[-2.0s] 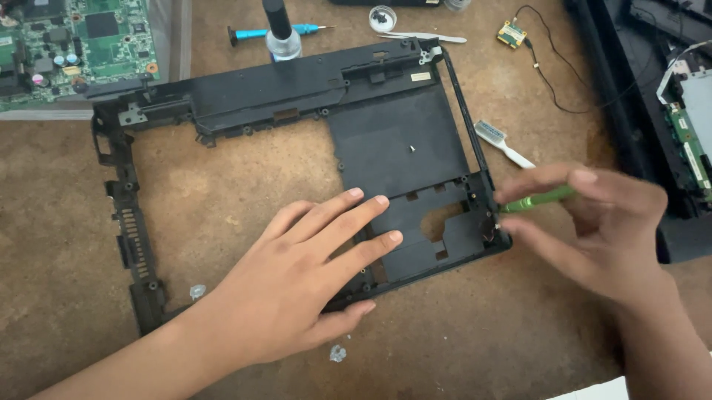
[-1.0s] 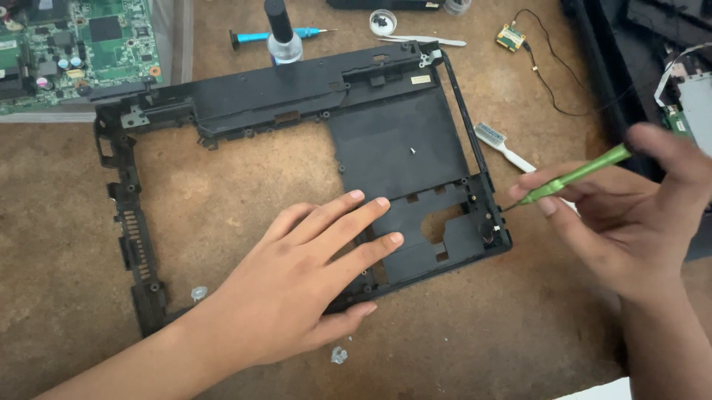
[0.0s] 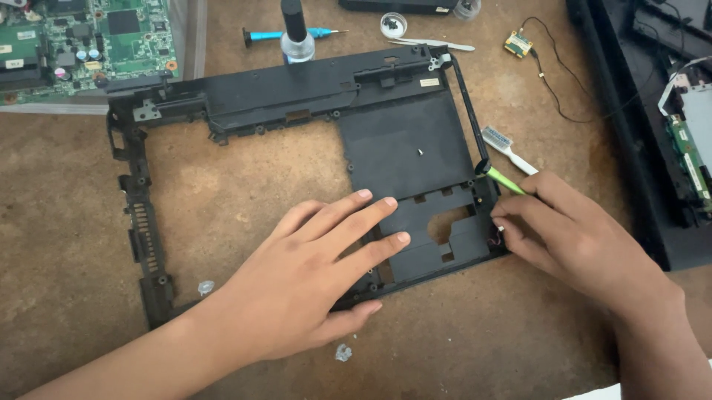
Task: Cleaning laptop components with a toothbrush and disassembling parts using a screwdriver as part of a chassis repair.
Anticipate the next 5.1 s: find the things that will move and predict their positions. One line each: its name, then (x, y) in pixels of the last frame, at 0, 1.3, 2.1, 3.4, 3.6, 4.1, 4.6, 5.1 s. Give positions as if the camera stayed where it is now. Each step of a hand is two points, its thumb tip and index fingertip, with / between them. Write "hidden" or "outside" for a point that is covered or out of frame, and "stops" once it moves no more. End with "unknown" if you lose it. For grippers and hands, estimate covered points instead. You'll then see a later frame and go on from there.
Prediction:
green screwdriver: (507, 183) (508, 182) (514, 186) (406, 187) (428, 163) (475, 113) (468, 108) (564, 90)
small black laptop speaker: (495, 232) (495, 232) (495, 232) (429, 217) (382, 237) (378, 225) (324, 193) (308, 176)
left hand: (379, 309)/(403, 243) (380, 309)/(403, 243) (380, 310)/(402, 244) (383, 265)/(380, 183) (370, 247)/(373, 214) (371, 249)/(371, 223) (323, 210)/(313, 185) (301, 190)/(306, 153)
right hand: (506, 225)/(498, 214) (505, 228)/(500, 213) (505, 231)/(499, 213) (439, 212)/(424, 218) (407, 226)/(391, 246) (451, 136)/(447, 132) (444, 132)/(437, 125) (549, 117)/(535, 109)

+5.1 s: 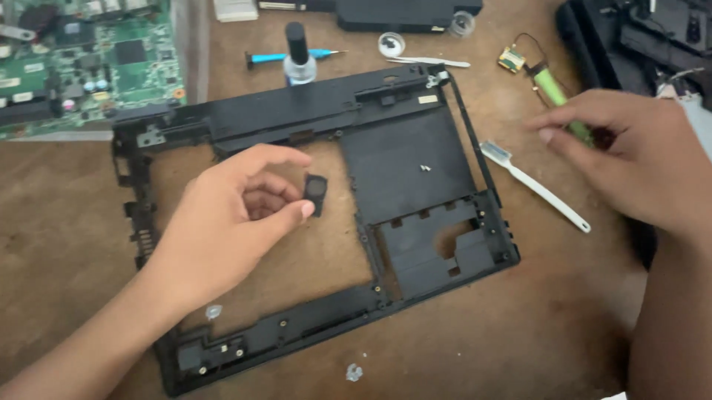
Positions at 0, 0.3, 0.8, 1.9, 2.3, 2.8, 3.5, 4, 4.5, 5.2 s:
green screwdriver: (560, 103) (481, 138) (424, 137) (406, 5) outside (482, 34) (535, 128) (525, 133) (508, 154) (508, 154)
small black laptop speaker: (315, 194) (317, 200) (313, 200) (307, 198) (307, 198) (304, 190) (345, 233) (361, 216) (382, 154) (414, 174)
left hand: (308, 208)/(311, 172) (305, 208)/(305, 181) (301, 209)/(301, 189) (296, 210)/(297, 190) (295, 210)/(297, 189) (289, 202)/(298, 171) (334, 255)/(355, 202) (346, 234)/(353, 190) (375, 166)/(368, 130) (391, 186)/(409, 151)
right hand: (546, 130)/(532, 121) (462, 178)/(454, 158) (424, 173)/(425, 170) (402, 37)/(398, 39) (404, 29)/(403, 25) (488, 74)/(469, 62) (539, 140)/(525, 108) (529, 149)/(528, 115) (393, 186)/(386, 134) (396, 208)/(416, 143)

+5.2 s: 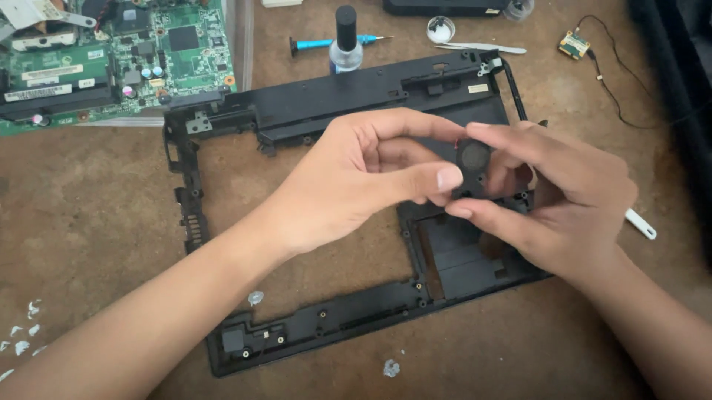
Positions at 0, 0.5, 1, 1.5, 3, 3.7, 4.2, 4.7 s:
small black laptop speaker: (472, 167) (456, 176) (451, 180) (449, 179) (449, 175) (447, 189) (449, 192) (443, 190)
white toothbrush: (636, 220) (636, 220) (636, 220) (636, 220) (617, 181) (560, 192) (555, 184) (537, 194)
left hand: (452, 179)/(468, 141) (450, 188)/(454, 167) (444, 187)/(448, 167) (440, 187)/(446, 168) (441, 191)/(439, 164) (437, 219)/(454, 175) (438, 222)/(454, 183) (433, 218)/(447, 177)
right hand: (447, 203)/(474, 133) (441, 206)/(466, 144) (435, 210)/(464, 158) (434, 207)/(463, 153) (615, 182)/(616, 183) (562, 210)/(553, 184) (550, 206)/(541, 179) (540, 212)/(537, 184)

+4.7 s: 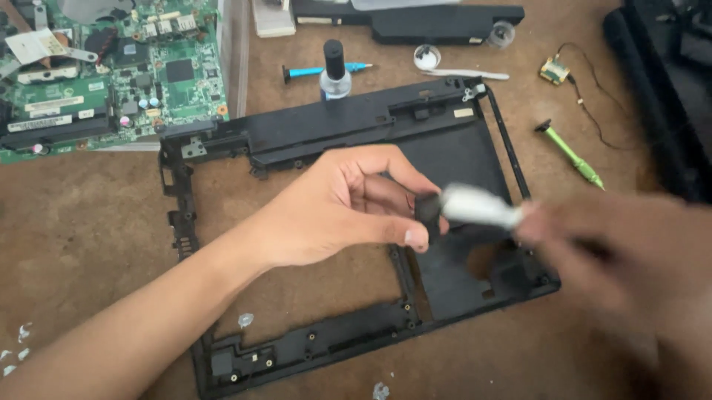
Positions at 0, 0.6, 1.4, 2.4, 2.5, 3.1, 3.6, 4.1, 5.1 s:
small black laptop speaker: (428, 214) (425, 210) (429, 220) (433, 225) (435, 231) (432, 228) (427, 220) (428, 215) (418, 217)
white toothbrush: (518, 218) (499, 226) (512, 189) (507, 246) (527, 216) (518, 234) (505, 234) (485, 239) (487, 224)
left hand: (419, 241)/(433, 201) (417, 238)/(430, 199) (417, 239)/(432, 212) (424, 254)/(438, 221) (425, 256)/(439, 224) (422, 257)/(436, 222) (419, 250)/(430, 214) (417, 249)/(427, 213) (421, 244)/(413, 208)
right hand: (526, 234)/(522, 206) (516, 235)/(511, 220) (520, 222)/(509, 211) (529, 252)/(512, 233) (539, 237)/(522, 222) (538, 221)/(538, 244) (526, 230)/(524, 229) (510, 242)/(502, 237) (503, 236)/(502, 223)

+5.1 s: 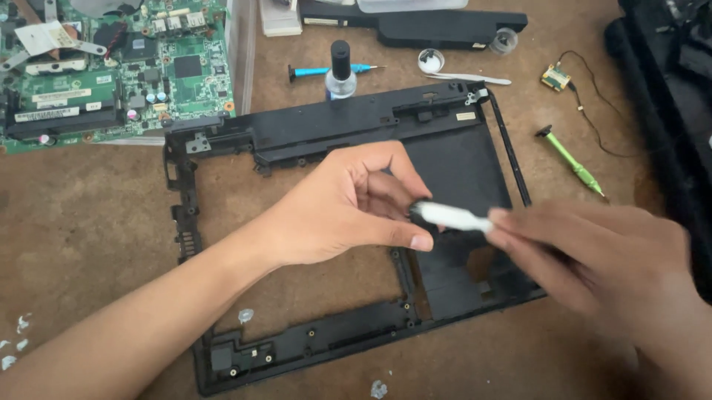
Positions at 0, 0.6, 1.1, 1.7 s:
small black laptop speaker: (421, 218) (416, 219) (425, 238) (418, 229)
white toothbrush: (488, 226) (483, 229) (558, 228) (514, 217)
left hand: (423, 244)/(416, 209) (430, 250)/(417, 212) (426, 269)/(431, 220) (422, 255)/(400, 222)
right hand: (503, 239)/(502, 225) (504, 237)/(500, 219) (553, 248)/(550, 213) (520, 238)/(512, 209)

